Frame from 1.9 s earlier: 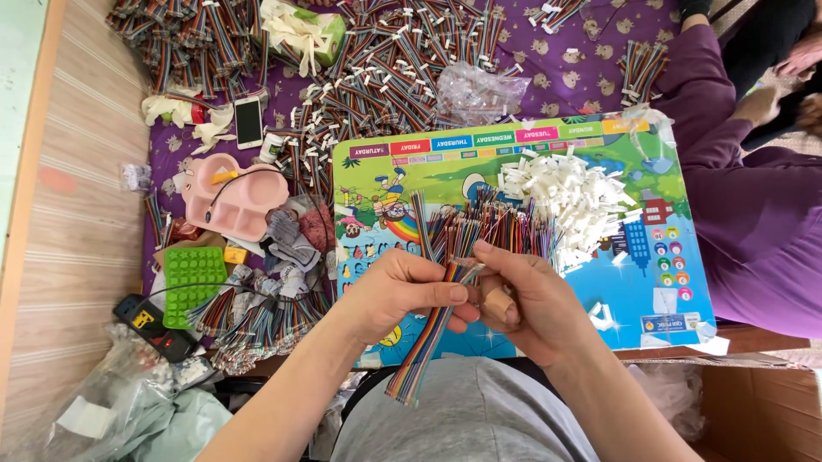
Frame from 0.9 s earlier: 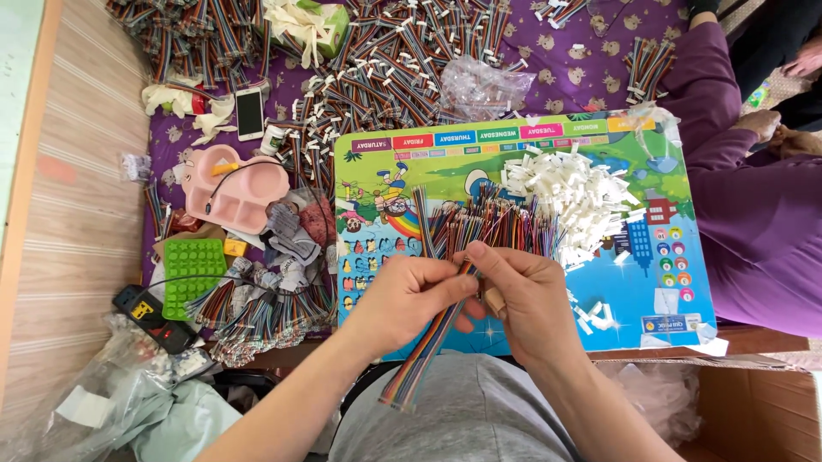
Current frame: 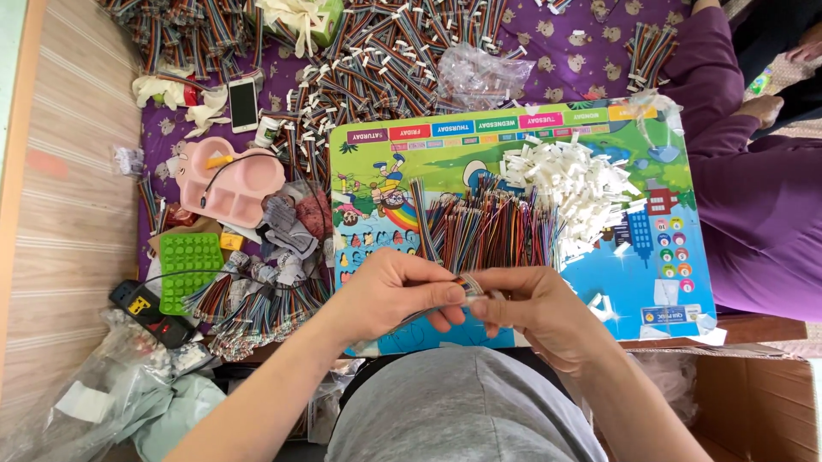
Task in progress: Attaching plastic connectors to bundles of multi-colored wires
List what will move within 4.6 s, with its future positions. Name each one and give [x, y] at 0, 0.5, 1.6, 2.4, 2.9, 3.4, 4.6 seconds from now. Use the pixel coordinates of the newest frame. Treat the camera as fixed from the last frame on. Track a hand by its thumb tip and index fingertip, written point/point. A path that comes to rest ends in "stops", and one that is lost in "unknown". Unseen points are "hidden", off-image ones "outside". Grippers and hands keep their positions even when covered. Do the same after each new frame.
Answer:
multi-colored wire bundle: [411, 314] [403, 323] [410, 315] [430, 301] [439, 291] [375, 236] [387, 210]
small white plastic connector: [473, 287] [475, 291] [477, 296] [473, 294] [471, 289] [405, 192] [398, 168]
left hand: [465, 296]/[470, 304] [466, 313]/[466, 322] [462, 308]/[465, 315] [454, 303]/[461, 319] [461, 293]/[457, 314] [405, 208]/[412, 216] [420, 235]/[421, 236]
right hand: [473, 306]/[461, 274] [484, 299]/[472, 289] [482, 297]/[474, 290] [473, 302]/[467, 297] [470, 295]/[466, 291] [490, 254]/[483, 253] [432, 268]/[442, 268]

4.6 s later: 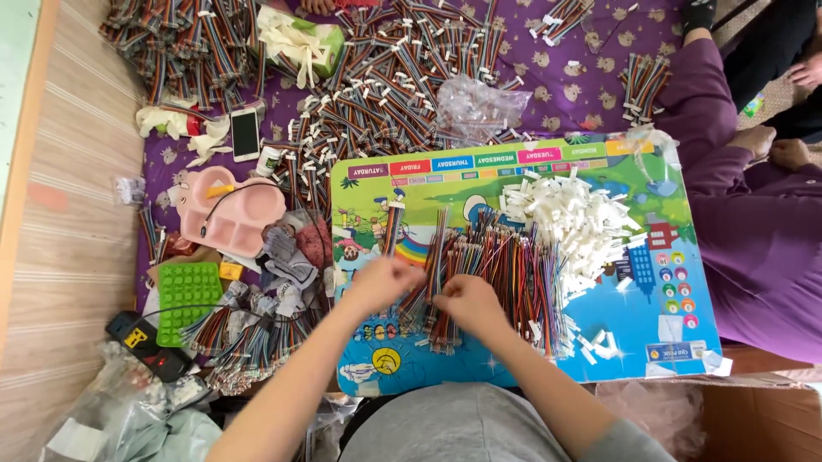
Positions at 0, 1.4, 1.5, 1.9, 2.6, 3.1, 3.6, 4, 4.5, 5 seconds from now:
multi-colored wire bundle: [435, 263] [456, 406] [459, 406] [453, 417] [437, 411] [437, 361] [431, 375] [428, 388] [411, 374] [410, 372]
small white plastic connector: hidden hidden hidden hidden hidden hidden [507, 314] [475, 343] [492, 349] [484, 351]
left hand: [420, 270]/[420, 270] [498, 352]/[500, 355] [499, 354]/[501, 356] [501, 360]/[503, 363] [496, 357]/[499, 363] [486, 324]/[491, 335] [482, 351]/[491, 354] [483, 393]/[487, 399] [478, 381]/[471, 389] [467, 377]/[473, 381]
right hand: [431, 303]/[442, 302] [510, 303]/[488, 334] [512, 302]/[485, 335] [504, 299]/[480, 339] [477, 314]/[468, 321] [515, 294]/[488, 320] [503, 334]/[495, 293] [484, 360]/[469, 336] [506, 357]/[487, 344] [498, 362]/[484, 347]

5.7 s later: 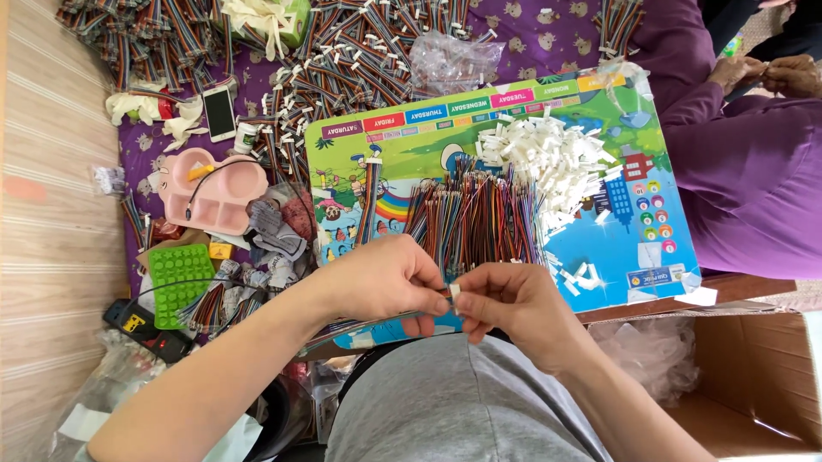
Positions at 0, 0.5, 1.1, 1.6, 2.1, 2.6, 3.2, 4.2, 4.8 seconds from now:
multi-colored wire bundle: [383, 318] [417, 292] [431, 285] [354, 217] [342, 232] stops
small white plastic connector: [455, 295] [456, 283] [460, 274] [374, 192] stops
handful of white plastic connectors: hidden hidden hidden hidden hidden hidden hidden [573, 174] [580, 201]
pile of white plastic connectors: [548, 160] [548, 160] [548, 160] [548, 160] [547, 168] [536, 174] [555, 182] [537, 188] [537, 188]
left hand: [443, 303]/[452, 312] [446, 291]/[447, 313] [458, 288]/[442, 305] [387, 205]/[366, 176] [534, 301]/[545, 253] [549, 236]/[535, 234] [580, 150]/[570, 139] [442, 198]/[445, 182] [447, 233]/[453, 218]
right hand: [456, 296]/[450, 289] [460, 288]/[455, 283] [465, 281]/[460, 277] [556, 301]/[575, 262] [540, 271]/[543, 238] [578, 158]/[591, 132] [552, 191]/[571, 148] [564, 167]/[564, 180] [580, 171]/[564, 174]

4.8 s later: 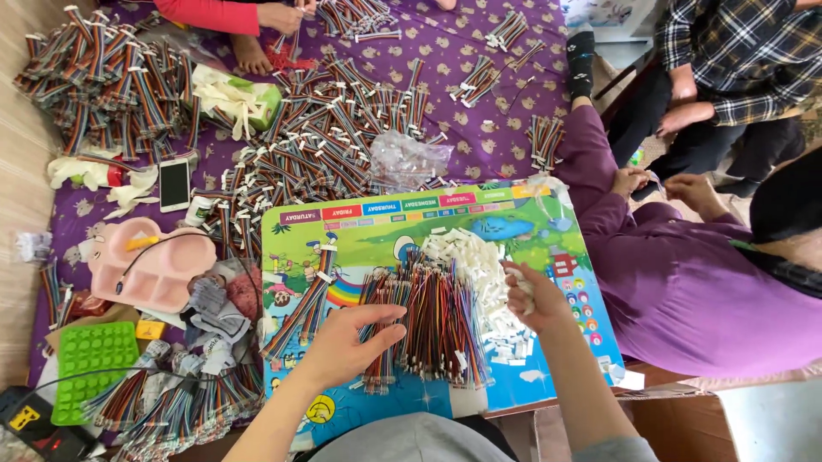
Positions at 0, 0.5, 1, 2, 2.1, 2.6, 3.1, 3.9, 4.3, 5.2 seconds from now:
multi-colored wire bundle: hidden hidden [381, 348] [404, 290] [406, 288] [394, 311] [399, 354] [405, 365] [398, 370] [394, 380]
handful of white plastic connectors: [521, 290] [536, 294] [529, 303] hidden hidden hidden [471, 350] hidden hidden [469, 353]
left hand: [400, 328]/[407, 310] [354, 353]/[348, 349] [394, 369]/[368, 367] [418, 344]/[429, 333] [421, 340]/[430, 334] [392, 279]/[406, 287] [424, 310]/[432, 316] [452, 329]/[445, 354] [445, 333]/[446, 346] [438, 337]/[444, 343]
right hand: [521, 263]/[507, 264] [542, 275]/[536, 271] [532, 283]/[525, 272] [420, 354]/[427, 371] [420, 357]/[432, 376] [416, 362]/[416, 380] [462, 323]/[445, 307] [440, 312]/[430, 316] [443, 307]/[453, 342] [445, 305]/[449, 341]

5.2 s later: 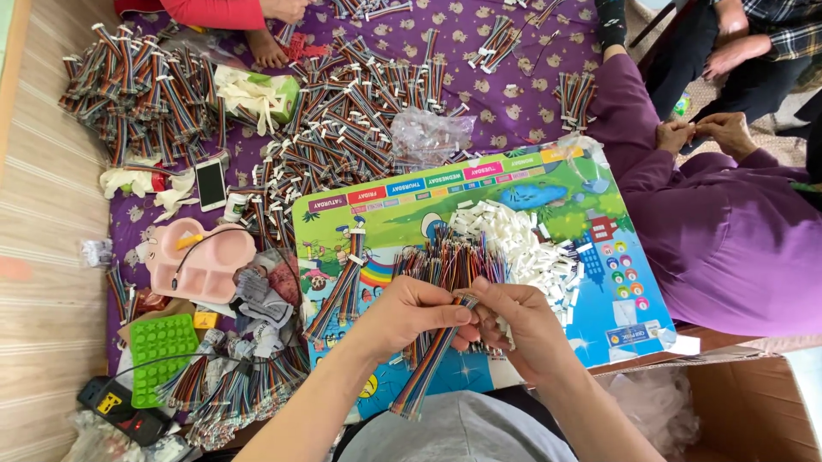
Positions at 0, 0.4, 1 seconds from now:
right hand: [476, 283]/[482, 319] [464, 282]/[460, 292] [470, 282]/[460, 299]

